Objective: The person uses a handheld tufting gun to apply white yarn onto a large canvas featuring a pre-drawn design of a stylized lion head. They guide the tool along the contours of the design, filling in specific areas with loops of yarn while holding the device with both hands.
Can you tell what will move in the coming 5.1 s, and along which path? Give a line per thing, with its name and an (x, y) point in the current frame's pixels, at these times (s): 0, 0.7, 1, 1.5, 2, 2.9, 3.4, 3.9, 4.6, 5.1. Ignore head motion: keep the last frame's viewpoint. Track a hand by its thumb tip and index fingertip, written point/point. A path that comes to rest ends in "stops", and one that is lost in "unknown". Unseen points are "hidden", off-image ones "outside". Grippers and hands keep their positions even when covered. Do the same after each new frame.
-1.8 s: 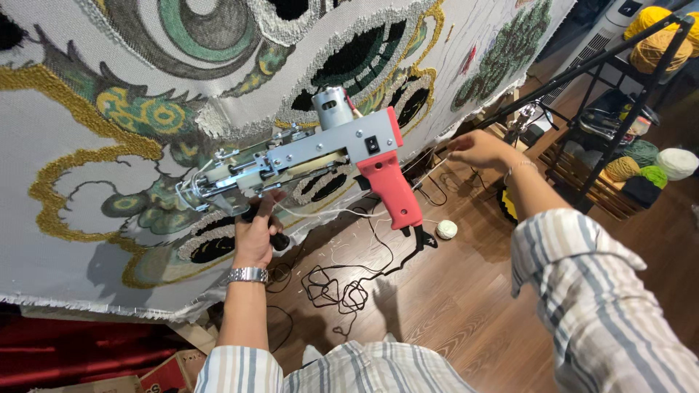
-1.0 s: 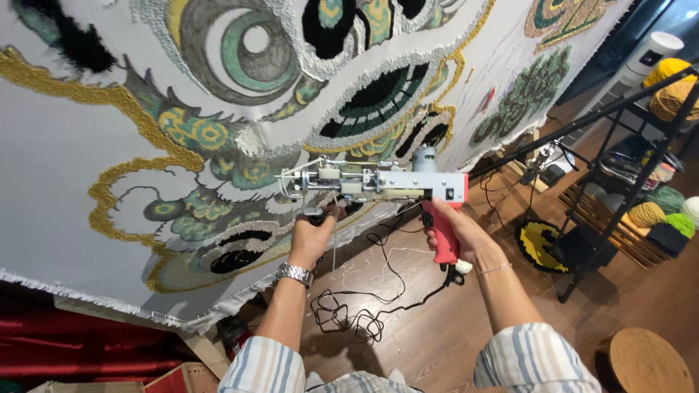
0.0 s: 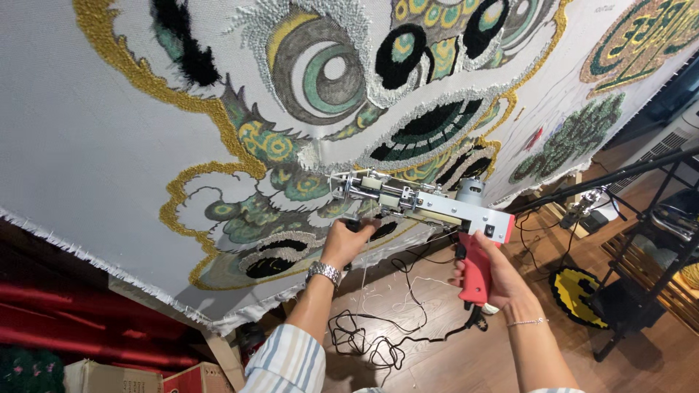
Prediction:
tufting gun with red handle: (435, 207) (425, 217) (421, 218) (417, 216) (418, 219) (413, 212) (384, 214) (384, 214) (385, 210) (382, 206)
white yarn strand: (364, 278) (358, 264) (360, 265) (350, 261) (355, 264) (351, 261) (346, 259) (350, 255) (354, 266) (351, 260)
left hand: (374, 226)/(370, 230) (360, 220)/(342, 226) (356, 222)/(340, 227) (352, 219)/(335, 229) (355, 223)/(339, 228) (346, 212)/(330, 216) (299, 197)/(290, 196) (297, 193)/(285, 186) (298, 191)/(284, 184) (296, 186)/(285, 181)
right hand: (477, 236)/(458, 251) (430, 251)/(432, 255) (423, 252)/(428, 257) (416, 251)/(423, 255) (425, 256)/(427, 258) (410, 246)/(415, 251) (374, 247)/(377, 249) (376, 249)/(380, 254) (378, 247)/(381, 249) (379, 244)/(383, 247)

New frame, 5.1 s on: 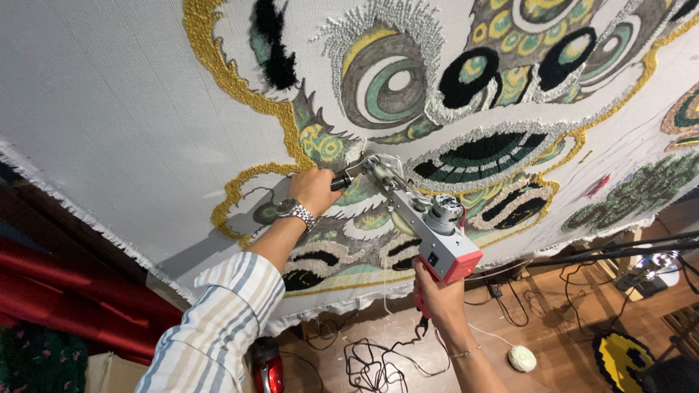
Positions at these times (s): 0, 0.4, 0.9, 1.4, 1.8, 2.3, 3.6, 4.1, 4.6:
tufting gun with red handle: (423, 225) (424, 223) (427, 220) (426, 216) (427, 214) (427, 214) (435, 210) (482, 232) (485, 239)
white yarn strand: (384, 273) (396, 268) (387, 259) (391, 261) (397, 244) (393, 253) (399, 239) (410, 261) (407, 272)
left hand: (340, 194)/(330, 188) (340, 190)/(330, 184) (340, 187)/(329, 181) (339, 183)/(329, 175) (339, 180)/(329, 173) (339, 178)/(329, 171) (349, 191)/(340, 184) (409, 220)/(403, 196) (411, 230)/(411, 231)
right hand: (415, 262)/(419, 265) (417, 260)/(421, 263) (419, 258)/(422, 260) (420, 253)/(423, 255) (420, 251)/(423, 255) (422, 250)/(423, 250) (432, 253)/(433, 250) (485, 280)/(473, 269) (489, 289)/(476, 279)

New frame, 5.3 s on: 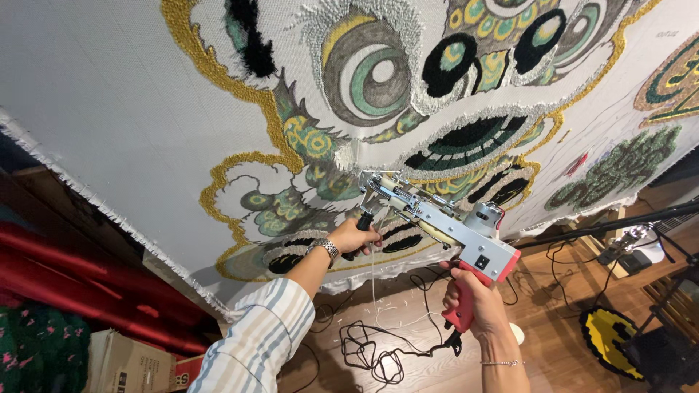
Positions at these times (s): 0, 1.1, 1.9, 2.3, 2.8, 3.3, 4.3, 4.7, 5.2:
tufting gun with red handle: (450, 227) (450, 229) (441, 219) (425, 218) (411, 213) (411, 211) (411, 205) (414, 204) (421, 206)
white yarn strand: (372, 267) (370, 274) (366, 268) (359, 259) (363, 258) (364, 251) (379, 246) (379, 246) (399, 233)
left hand: (379, 236)/(376, 238) (381, 235)/(372, 235) (376, 224)/(371, 224) (364, 211)/(360, 213) (342, 195)/(332, 197) (338, 194)/(332, 188) (336, 185)/(331, 180) (338, 180)/(332, 175) (353, 184)/(341, 186)
right hand: (456, 271)/(443, 267) (455, 273)/(442, 270) (446, 263)/(435, 260) (424, 256)/(422, 254) (407, 251)/(409, 257) (406, 251)/(407, 253) (407, 244)/(407, 249) (408, 242)/(408, 246) (420, 249)/(420, 247)

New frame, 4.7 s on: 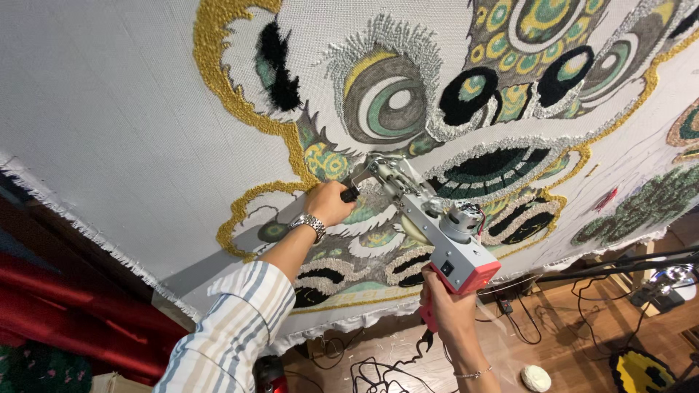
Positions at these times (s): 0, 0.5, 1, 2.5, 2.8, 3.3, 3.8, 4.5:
tufting gun with red handle: (431, 231) (438, 233) (485, 242) (468, 256) (469, 261) (459, 251) (435, 242) (477, 259)
white yarn strand: (395, 273) (415, 260) (402, 278) (390, 294) (387, 296) (382, 292) (372, 280) (391, 300)
left hand: (355, 205)/(349, 199) (369, 209)/(357, 210) (429, 231)/(429, 229) (397, 257)/(393, 259) (397, 259)/(392, 260) (387, 246)/(387, 249) (378, 233)/(373, 236) (400, 253)/(396, 261)
right hand: (426, 271)/(426, 275) (438, 277)/(437, 275) (500, 296)/(484, 282) (478, 303)/(471, 298) (478, 308)/(468, 301) (461, 295)/(451, 290) (435, 285)/(430, 279) (491, 310)/(473, 300)

